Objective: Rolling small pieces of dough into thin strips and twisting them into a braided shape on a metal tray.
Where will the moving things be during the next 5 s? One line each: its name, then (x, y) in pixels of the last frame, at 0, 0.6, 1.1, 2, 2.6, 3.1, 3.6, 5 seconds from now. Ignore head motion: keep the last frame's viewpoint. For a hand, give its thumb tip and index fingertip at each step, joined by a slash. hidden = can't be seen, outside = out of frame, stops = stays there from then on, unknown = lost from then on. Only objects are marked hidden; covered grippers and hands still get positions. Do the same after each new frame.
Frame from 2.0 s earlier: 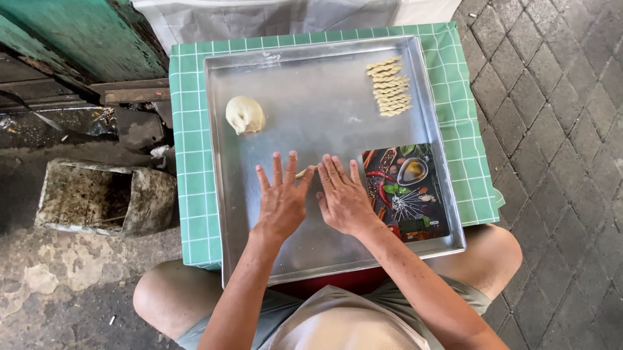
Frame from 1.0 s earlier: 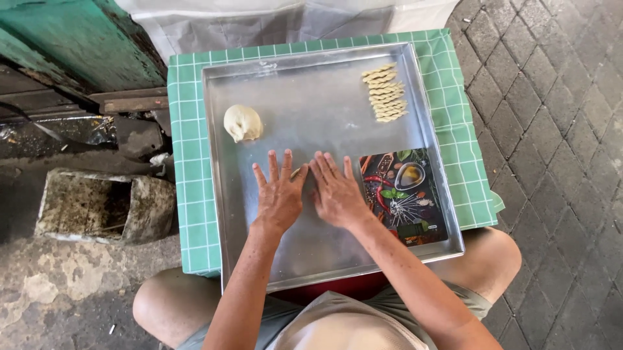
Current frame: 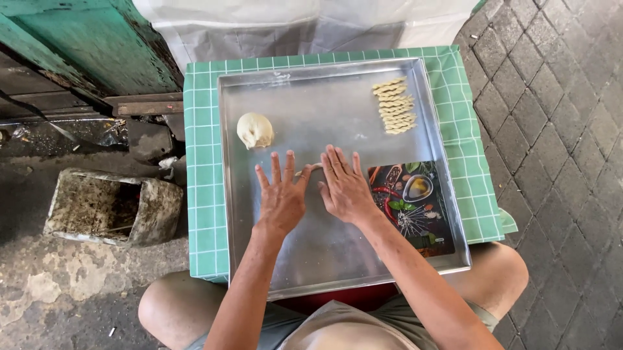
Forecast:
thin dough strip: (311, 168) (309, 167) (316, 160) (312, 211) (313, 200) (306, 194) (314, 190) (330, 173)
left hand: (295, 191)/(309, 168) (302, 183)/(316, 162) (299, 182)/(316, 158) (300, 237)/(314, 211) (293, 218)/(306, 193) (298, 218)/(312, 193) (305, 216)/(319, 192) (308, 194)/(324, 170)
right hand: (320, 186)/(322, 157) (316, 186)/(321, 158) (321, 181)/(325, 153) (326, 234)/(322, 213) (314, 221)/(323, 189) (316, 218)/(319, 188) (321, 217)/(324, 188) (338, 193)/(346, 167)

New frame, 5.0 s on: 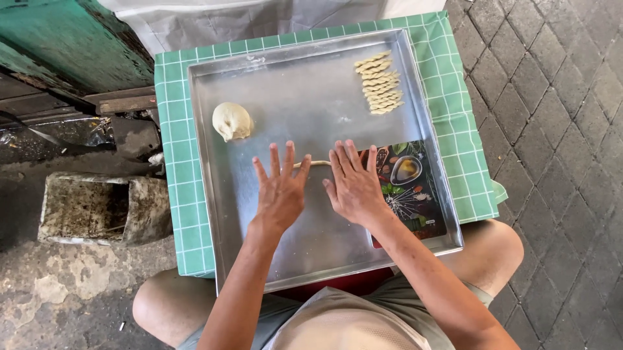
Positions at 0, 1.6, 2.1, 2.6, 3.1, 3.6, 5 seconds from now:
thin dough strip: (314, 162) (299, 152) (301, 154) (296, 158) (306, 160) (309, 210) (299, 186)
left hand: (294, 185)/(308, 159) (279, 195)/(291, 153) (278, 197)/(287, 155) (277, 186)/(280, 160) (290, 171)/(287, 169) (290, 228)/(294, 206) (296, 211)/(291, 178)
right hand: (323, 182)/(330, 154) (304, 269)/(306, 245) unknown

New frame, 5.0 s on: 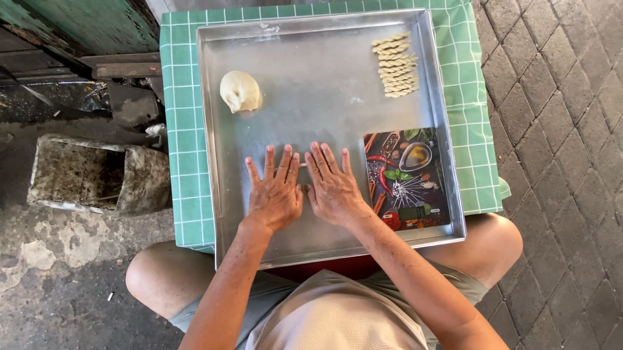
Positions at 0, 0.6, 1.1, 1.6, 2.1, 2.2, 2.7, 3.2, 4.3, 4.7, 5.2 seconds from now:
thin dough strip: (303, 165) (305, 155) (308, 152) (316, 141) (321, 130) (289, 133) (279, 137) (314, 194) (311, 172) hidden hidden
left hand: (298, 190)/(295, 156) (301, 183)/(299, 150) (315, 187)/(314, 153) (319, 175)/(315, 142) (312, 151)/(311, 119) (293, 150)/(295, 124) (265, 150)/(262, 137) (292, 197)/(292, 196) (306, 197)/(304, 164) (311, 203)/(314, 170) (310, 191)/(306, 157)
right hand: (309, 190)/(308, 155) (312, 181)/(310, 148) (324, 185)/(319, 151) (326, 176)/(326, 143) (332, 150)/(338, 120) (333, 149)/(338, 122) (295, 139)/(300, 136) (336, 192)/(340, 190) (311, 193)/(317, 158) (313, 202)/(314, 166) (304, 184)/(311, 151)

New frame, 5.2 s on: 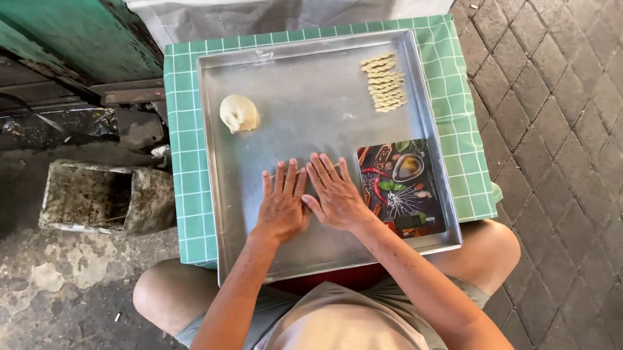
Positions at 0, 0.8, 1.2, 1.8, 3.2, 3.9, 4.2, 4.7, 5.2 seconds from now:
thin dough strip: hidden (306, 175) (308, 205) hidden (306, 203) (305, 189) (303, 183) (301, 173) (301, 165)
left hand: (309, 205)/(304, 172) (279, 183)/(274, 183) (286, 228)/(288, 206) (308, 218)/(302, 186) (308, 240)/(304, 210) (301, 219)/(288, 187) (310, 222)/(301, 190) (298, 194)/(287, 161) (306, 202)/(301, 168)
right hand: (302, 199)/(308, 166) (334, 175)/(336, 175) (333, 225)/(325, 204) (313, 219)/(309, 186) (315, 248)/(308, 214) (324, 218)/(319, 184) (316, 223)/(306, 190) (314, 195)/(311, 161) (314, 198)/(306, 166)

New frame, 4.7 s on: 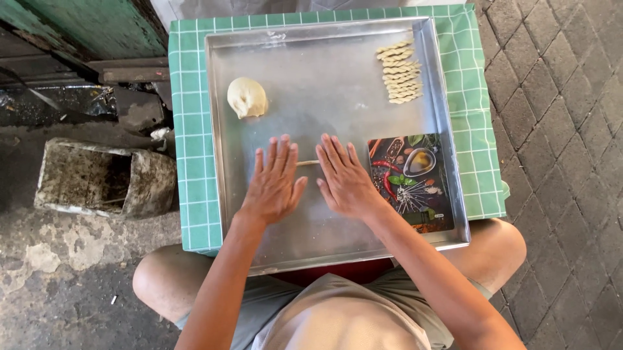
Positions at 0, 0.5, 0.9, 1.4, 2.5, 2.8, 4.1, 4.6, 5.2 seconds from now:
thin dough strip: (308, 162) (308, 154) (307, 139) (313, 192) (310, 172) (310, 167) (311, 195) (312, 170) (308, 162)
left hand: (305, 183)/(294, 149) (311, 192)/(307, 157) (296, 159)/(295, 129) (289, 191)/(284, 191) (319, 207)/(307, 171) (316, 182)/(305, 148) (305, 225)/(309, 200) (311, 203)/(311, 169) (287, 166)/(285, 145)
right hand: (320, 185)/(318, 150) (320, 188)/(313, 155) (318, 156)/(316, 128) (338, 189)/(339, 189) (306, 209)/(313, 167) (303, 185)/(311, 144) (326, 227)/(319, 200) (314, 204)/(316, 171) (327, 169)/(330, 148)

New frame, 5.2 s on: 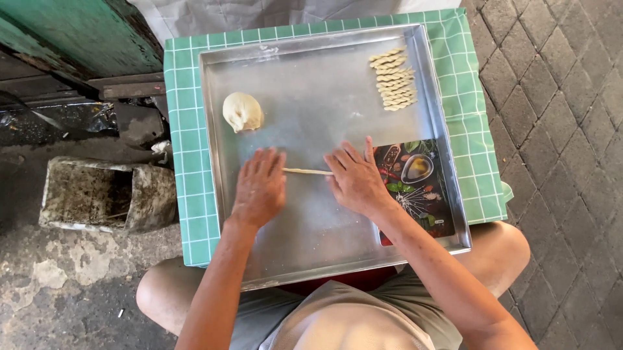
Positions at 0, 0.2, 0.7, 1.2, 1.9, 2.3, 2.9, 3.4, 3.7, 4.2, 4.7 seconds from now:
thin dough strip: (306, 171) (305, 169) (311, 192) (306, 178) (309, 166) (308, 165) (307, 164) (310, 180) (312, 190) stops
left hand: (285, 176)/(282, 155) (279, 176)/(274, 174) (309, 227)/(306, 198) (313, 203)/(305, 173) (311, 197)/(302, 164) (308, 180)/(303, 146) (310, 198)/(306, 166) (309, 191)/(304, 158) (294, 244)/(293, 219) (300, 195)/(304, 186) (313, 217)/(310, 189)
right hand: (325, 177)/(327, 156) (332, 173)/(334, 172) (322, 229)/(313, 199) (318, 210)/(312, 174) (321, 199)/(316, 162) (316, 178)/(310, 142) (316, 197)/(313, 164) (315, 189)/(313, 155) (345, 254)/(338, 220) (355, 248)/(352, 222) (321, 230)/(316, 196)

